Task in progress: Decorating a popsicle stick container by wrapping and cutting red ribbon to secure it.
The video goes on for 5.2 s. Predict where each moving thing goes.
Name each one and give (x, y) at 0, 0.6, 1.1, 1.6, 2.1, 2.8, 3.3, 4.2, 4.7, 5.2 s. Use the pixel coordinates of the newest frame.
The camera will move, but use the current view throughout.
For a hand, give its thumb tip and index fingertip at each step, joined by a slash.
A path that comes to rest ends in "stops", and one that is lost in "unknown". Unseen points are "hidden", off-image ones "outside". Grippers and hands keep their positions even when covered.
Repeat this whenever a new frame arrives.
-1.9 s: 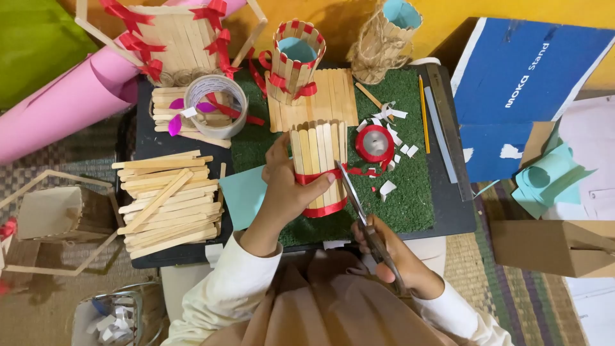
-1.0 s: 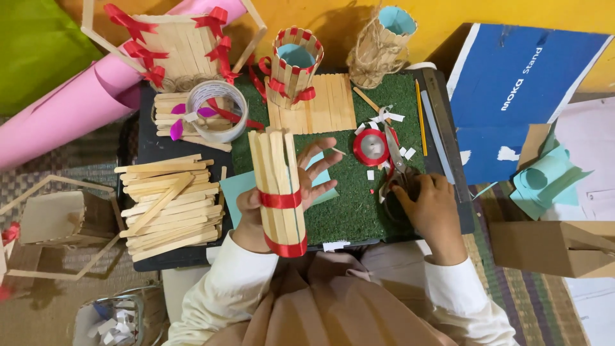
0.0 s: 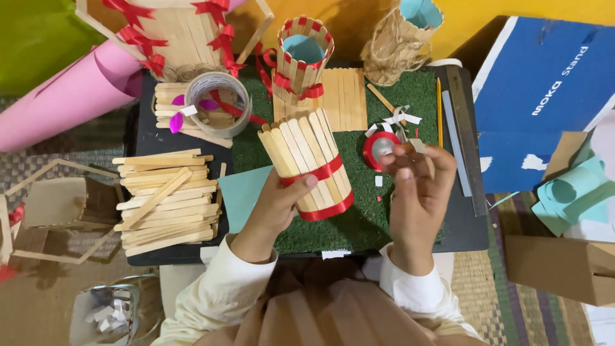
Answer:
popsicle stick container with red ribbon bands: (308, 165) (316, 158) (318, 164) (321, 165) (320, 166) (334, 171) (333, 172) (335, 167) (344, 172) (343, 174)
small white piece of double-sided tape: (358, 172) (379, 157) (366, 205) (383, 179) (372, 179) (355, 189) (354, 191) (351, 181) stops
left hand: (313, 184)/(313, 155) (345, 188)/(325, 155) (331, 190)/(321, 158) (327, 202)/(318, 160) (326, 188)/(319, 153) (342, 202)/(335, 161) (340, 201)/(334, 160) (340, 193)/(336, 157) (343, 190)/(342, 160) (340, 188)/(343, 165)
right hand: (404, 166)/(421, 146) (344, 179)/(384, 156) (340, 219)/(368, 197) (350, 198)/(391, 177) (371, 197)/(377, 176) (360, 188)/(363, 188) (359, 191)/(361, 193) (352, 181)/(358, 183) (351, 177)/(361, 180) (349, 177)/(378, 185)

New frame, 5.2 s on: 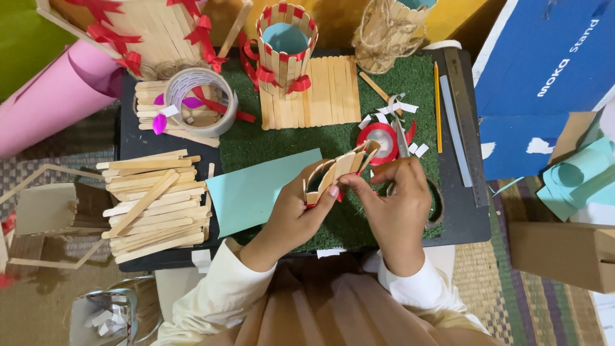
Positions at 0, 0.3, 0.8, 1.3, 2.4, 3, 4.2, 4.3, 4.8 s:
popsicle stick container with red ribbon bands: (336, 173) (330, 168) (313, 166) (300, 176) (305, 192) (306, 199) (305, 194) (303, 193) (298, 190)
small white piece of double-sided tape: (346, 180) (346, 180) (336, 166) (329, 180) (342, 204) (344, 214) (345, 207) (344, 206) (339, 204)
left hand: (332, 189)/(336, 163) (331, 196)/(331, 166) (295, 168)/(291, 127) (298, 207)/(316, 145) (321, 230)/(314, 176) (332, 236)/(327, 185) (322, 222)/(322, 169) (317, 224)/(315, 181) (310, 220)/(307, 185)
right hand: (343, 176)/(374, 183) (353, 176)/(377, 163) (320, 192)/(341, 144) (331, 199)/(360, 144) (341, 206)/(348, 194) (340, 213)/(349, 202) (346, 202)/(353, 193) (348, 201)/(354, 195) (344, 205)/(345, 191)

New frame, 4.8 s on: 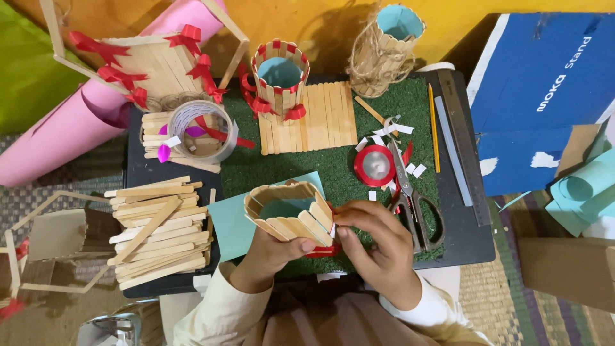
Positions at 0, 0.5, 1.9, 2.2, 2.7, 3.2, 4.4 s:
popsicle stick container with red ribbon bands: (293, 215) (295, 198) (294, 200) (294, 212) (293, 219) (294, 224) (313, 200)
small white piece of double-sided tape: (332, 230) hidden hidden (327, 228) (330, 236) (331, 243) (339, 214)
left hand: (307, 245)/(303, 209) (308, 215)/(303, 187) (311, 221)/(300, 187) (306, 249)/(308, 209) (315, 260)/(315, 209) (322, 269)/(316, 213) (219, 228)/(251, 150)
right hand: (338, 230)/(338, 217) (334, 217)/(335, 202) (330, 211)/(329, 205) (332, 225)/(333, 220) (331, 231)/(331, 226) (332, 237)/(334, 239) (337, 225)/(345, 182)

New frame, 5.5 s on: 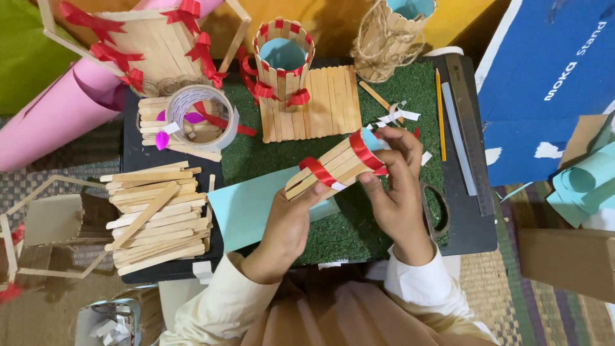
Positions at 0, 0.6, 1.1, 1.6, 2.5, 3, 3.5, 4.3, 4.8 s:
popsicle stick container with red ribbon bands: (336, 165) (309, 163) (308, 163) (312, 165) (310, 166) (312, 171) stops
left hand: (326, 183)/(327, 173) (321, 183)/(306, 166) (318, 187)/(303, 167) (314, 196)/(304, 177) (317, 200)/(306, 179) (325, 207)/(310, 183) stops
right hand: (360, 170)/(365, 163) (325, 176)/(327, 170) (328, 175)/(329, 175) (332, 174)/(336, 169) (328, 181)/(331, 176) (333, 182)/(335, 179) (332, 185)/(335, 182) (331, 185)/(332, 180) (336, 186)/(335, 183)

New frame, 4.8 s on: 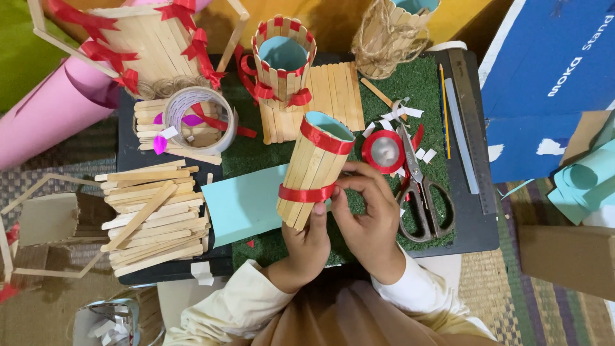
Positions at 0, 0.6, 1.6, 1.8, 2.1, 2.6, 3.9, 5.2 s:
popsicle stick container with red ribbon bands: (314, 170) (320, 162) (342, 190) (334, 191) (322, 185) (319, 187) (293, 179) (289, 180)
small white piece of double-sided tape: hidden (341, 176) (356, 209) (346, 197) (323, 198) (327, 189) hidden (304, 185)
left hand: (327, 208)/(311, 184) (314, 199)/(316, 174) (335, 219)/(315, 179) (330, 205)/(333, 169) (321, 194)/(333, 169) (326, 207)/(331, 176) (311, 210)/(310, 187) (300, 204)/(285, 188)
right hand: (336, 187)/(335, 184) (352, 176)/(345, 165) (350, 222)/(357, 159) (344, 208)/(356, 154) (334, 182)/(329, 182) (338, 191)/(333, 188) (322, 204)/(325, 196) (313, 201)/(301, 200)

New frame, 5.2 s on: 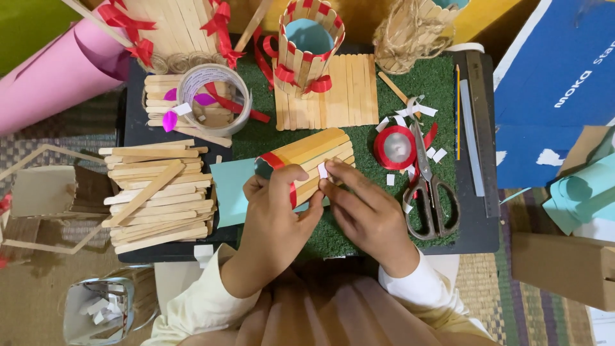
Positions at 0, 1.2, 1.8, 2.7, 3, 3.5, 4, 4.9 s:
popsicle stick container with red ribbon bands: (307, 165) (308, 162) (307, 162) (314, 167) (312, 165) (322, 170) (326, 161) (325, 146)
left hand: (315, 191)/(305, 173) (325, 193)/(326, 181) (326, 193)/(329, 184) (326, 199)/(327, 186) (328, 198)/(328, 185) (329, 196)/(326, 190) (315, 192)/(286, 181) (320, 189)/(297, 139)
right hand: (330, 189)/(319, 187) (335, 190)/(335, 177) (337, 190)/(337, 176) (341, 190)/(343, 181) (340, 191)/(341, 180) (386, 163)/(381, 168) (384, 185)/(417, 132) (340, 172)/(336, 182)

